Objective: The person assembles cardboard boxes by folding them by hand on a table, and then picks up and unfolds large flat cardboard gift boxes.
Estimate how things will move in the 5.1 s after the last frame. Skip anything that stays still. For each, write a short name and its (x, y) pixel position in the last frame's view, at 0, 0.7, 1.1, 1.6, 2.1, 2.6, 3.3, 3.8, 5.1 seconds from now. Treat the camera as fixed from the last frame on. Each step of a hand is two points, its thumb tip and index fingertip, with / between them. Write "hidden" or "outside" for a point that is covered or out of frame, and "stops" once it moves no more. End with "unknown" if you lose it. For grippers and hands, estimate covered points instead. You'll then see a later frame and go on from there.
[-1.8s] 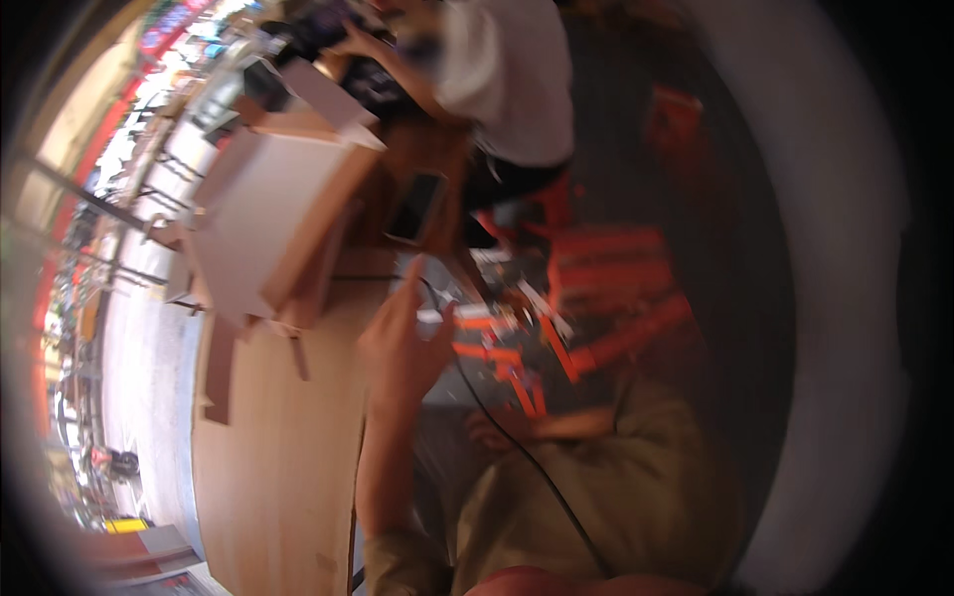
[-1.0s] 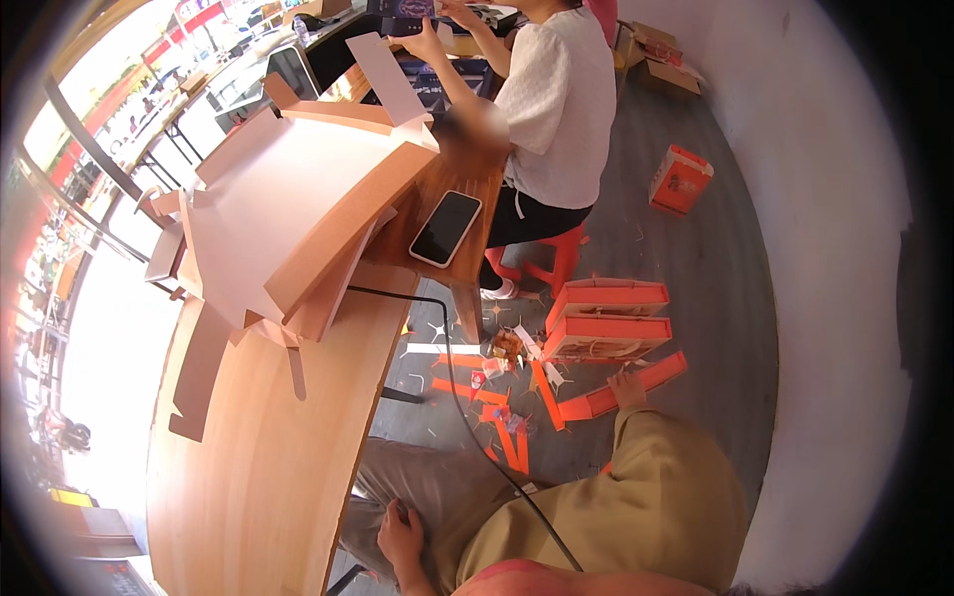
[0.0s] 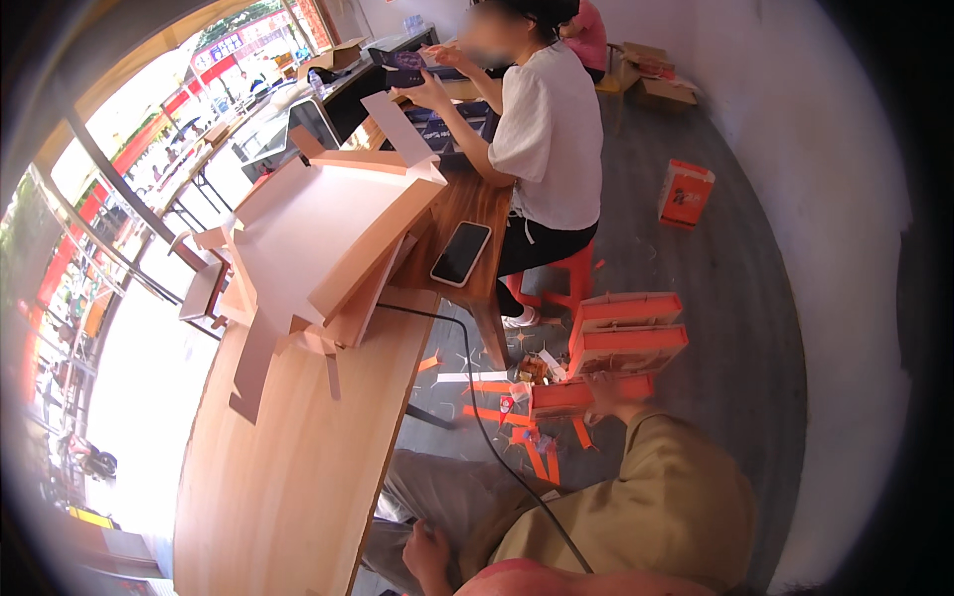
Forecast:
orange printed paper gift bag: (590, 395) (574, 405) (593, 397) (590, 398) (584, 406) (576, 423) (595, 410) (574, 409) (547, 457)
left hand: (440, 531)/(424, 523) (424, 551)/(405, 545) (423, 566)/(405, 564) (428, 561)/(415, 556) (431, 561)/(418, 557) (432, 555)/(423, 556) (431, 556)/(421, 556) (431, 556)/(416, 551) (495, 500)/(486, 478)
right hand: (586, 405)/(584, 377) (500, 261)/(505, 227) (584, 413)/(591, 391) (591, 406)/(595, 394) (582, 414)/(586, 400) (582, 411)/(587, 394) (621, 389)/(627, 368) (607, 383)/(603, 351) (556, 483)/(541, 460)

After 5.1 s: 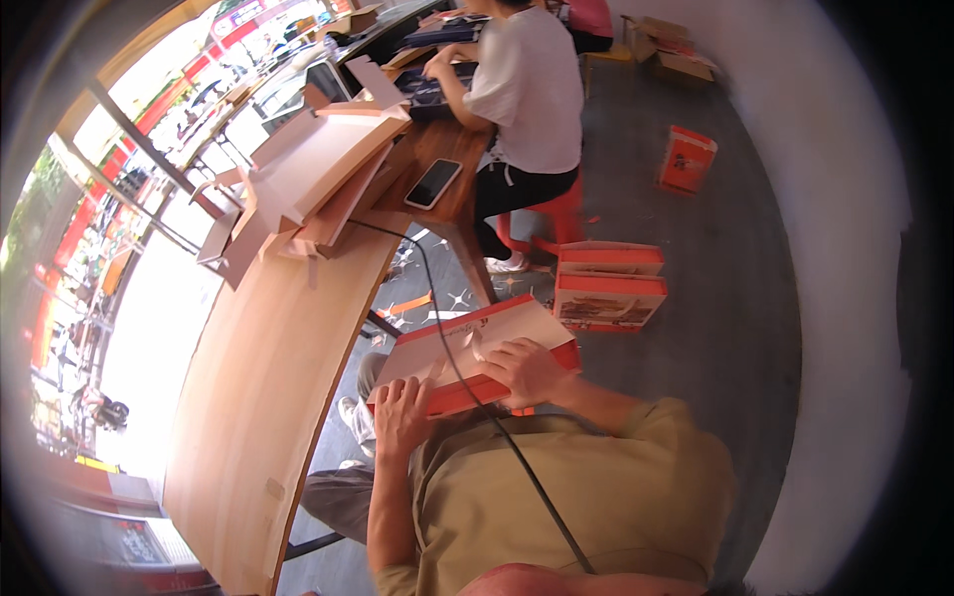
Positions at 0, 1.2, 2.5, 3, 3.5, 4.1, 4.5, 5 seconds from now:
orange printed paper gift bag: (474, 355) (251, 511) (313, 489) (306, 483) (300, 443) (315, 426) (356, 317) (308, 366)
orange printed flat gift box: hidden hidden hidden (274, 574) (297, 577) (300, 595) (269, 589) (229, 481)
gold ribbon bag handle: (474, 347) (326, 586) hidden hidden hidden hidden (344, 333) (284, 377)
left hand: (441, 408)/(430, 381) outside (358, 556)/(353, 547) (337, 591)/(319, 578) outside outside outside (250, 517)/(247, 527)
right hand: (498, 398)/(482, 369) (415, 410)/(393, 365) (385, 425)/(373, 411) (401, 426)/(388, 425) (412, 367)/(389, 371) (425, 340)/(399, 342) (460, 287)/(433, 293) (420, 329)/(390, 339)

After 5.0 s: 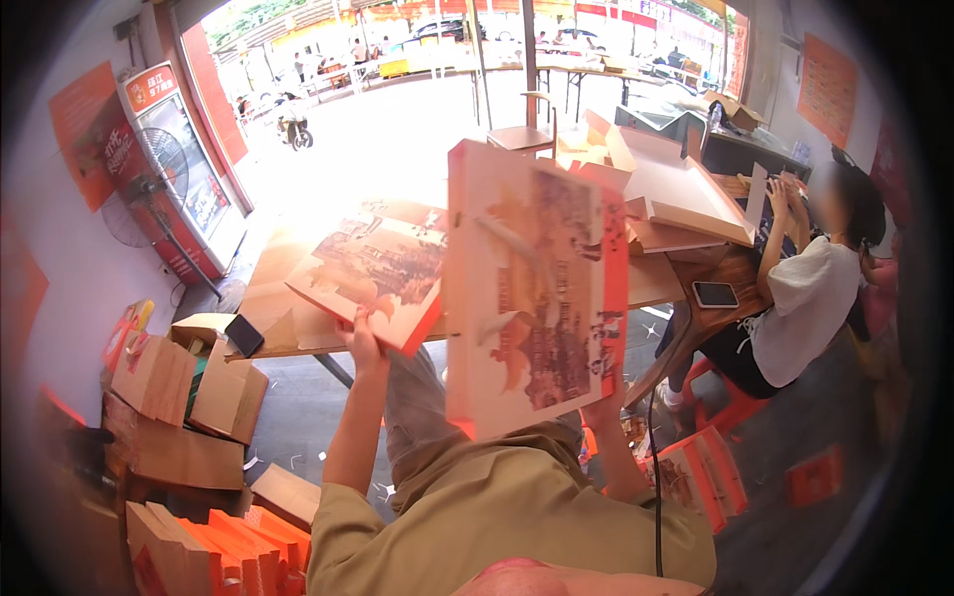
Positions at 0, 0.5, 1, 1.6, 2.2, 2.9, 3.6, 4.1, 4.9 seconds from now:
orange printed paper gift bag: (534, 291) (529, 314) (537, 299) (503, 272) (484, 244) stops
orange printed flat gift box: (376, 271) (393, 266) (394, 262) (368, 241) stops
gold ribbon bag handle: (510, 276) (503, 301) (518, 284) (468, 258) (448, 239) stops
left hand: (359, 307)/(339, 308) (340, 271)/(330, 265) (473, 318)/(460, 287) (379, 302)/(371, 276) (430, 284)/(430, 271) (457, 279)/(428, 260) (451, 289)/(461, 275) stops
right hand: (621, 363)/(599, 345) (623, 379)/(600, 361) (620, 374)/(597, 357) (612, 328)/(590, 317) (572, 249)/(585, 244) (479, 276)/(464, 255) (462, 278)/(465, 275) (464, 276)/(465, 270) (462, 292)/(462, 278)

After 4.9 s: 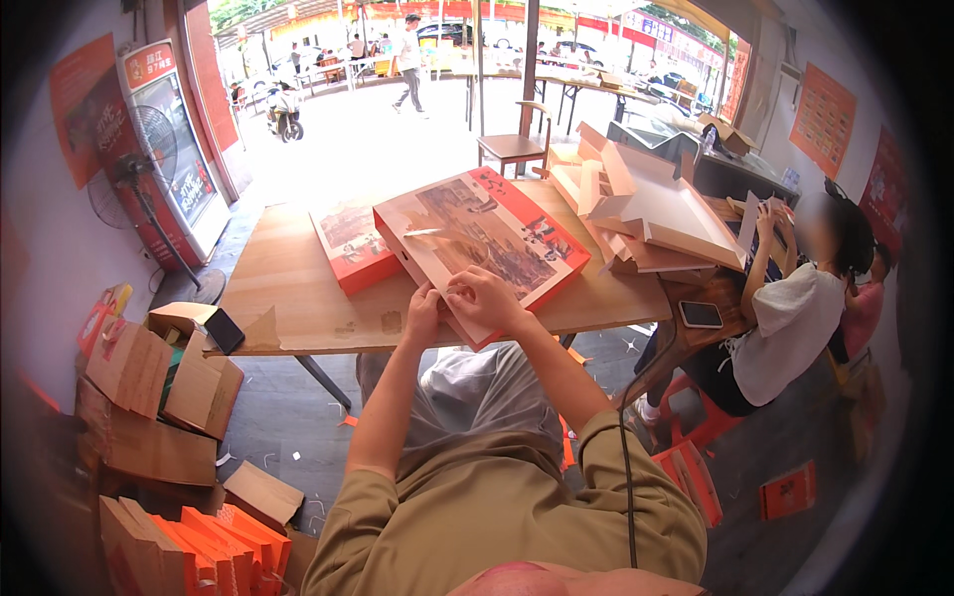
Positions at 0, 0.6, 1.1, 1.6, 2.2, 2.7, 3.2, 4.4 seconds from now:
right hand: (454, 299)/(455, 285) (459, 286)/(460, 281) (453, 301)/(452, 280) (463, 281)/(461, 278) (457, 296)/(457, 279) (465, 283)/(466, 279) stops

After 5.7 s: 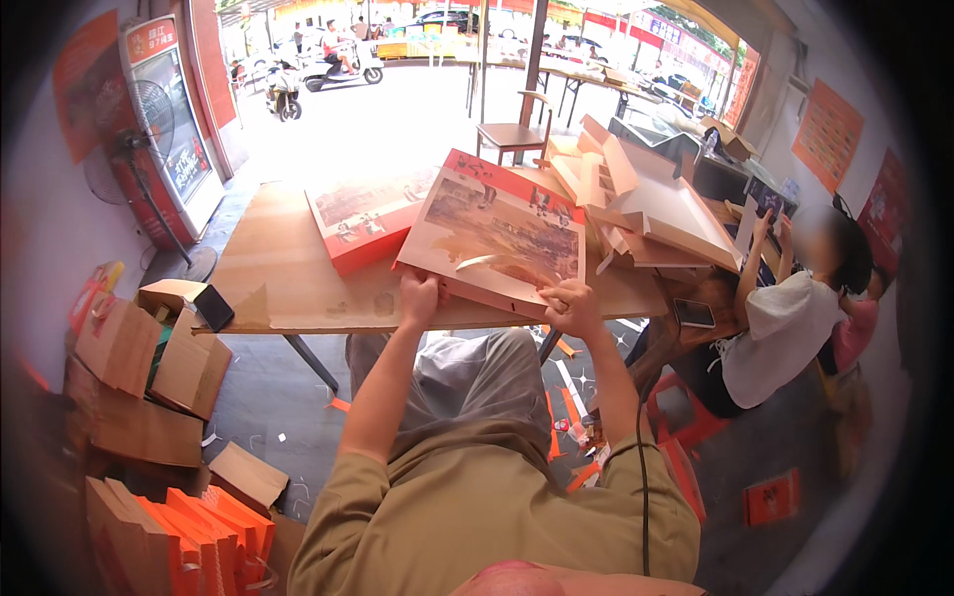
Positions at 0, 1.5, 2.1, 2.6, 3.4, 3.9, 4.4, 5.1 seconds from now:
left hand: (435, 270)/(432, 266) (443, 276)/(448, 276) (441, 274)/(446, 277) (445, 279)/(448, 288) (446, 277)/(451, 286) (435, 269)/(442, 273) (442, 273)/(449, 277) (443, 274)/(448, 277)
right hand: (551, 304)/(545, 294) (461, 269)/(467, 263) (462, 277)/(456, 268) (461, 278)/(456, 272) (461, 274)/(456, 267) (459, 265)/(459, 262) (461, 261)/(461, 260) (454, 270)/(456, 267)

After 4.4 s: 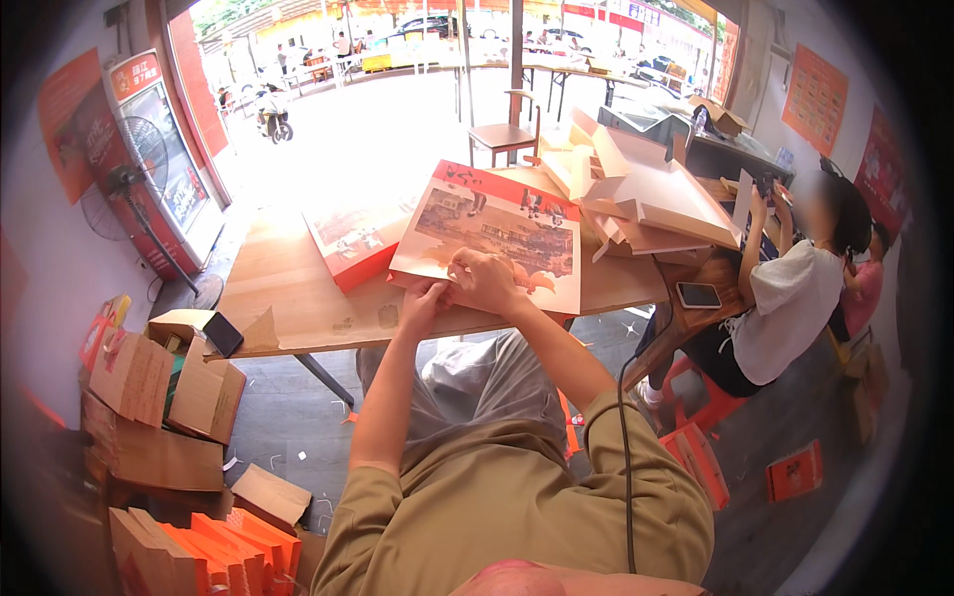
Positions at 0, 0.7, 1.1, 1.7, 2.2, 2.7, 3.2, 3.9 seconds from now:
gold ribbon bag handle: (493, 262) (500, 264) (501, 269) (504, 273) (489, 275) (487, 349) (475, 348) (446, 288)
left hand: (442, 281)/(450, 283) (443, 282)/(449, 283) (444, 282)/(449, 284) (443, 283)/(453, 287) (442, 287)/(448, 285) (434, 287)/(443, 285) (471, 354)/(487, 352) (438, 290)/(435, 277)
right hand: (459, 267)/(459, 266) (453, 277)/(455, 274) (458, 275)/(459, 273) (457, 282)/(457, 276) (488, 253)/(487, 267) (481, 337)/(497, 354) (474, 344)/(470, 361) (462, 289)/(451, 280)

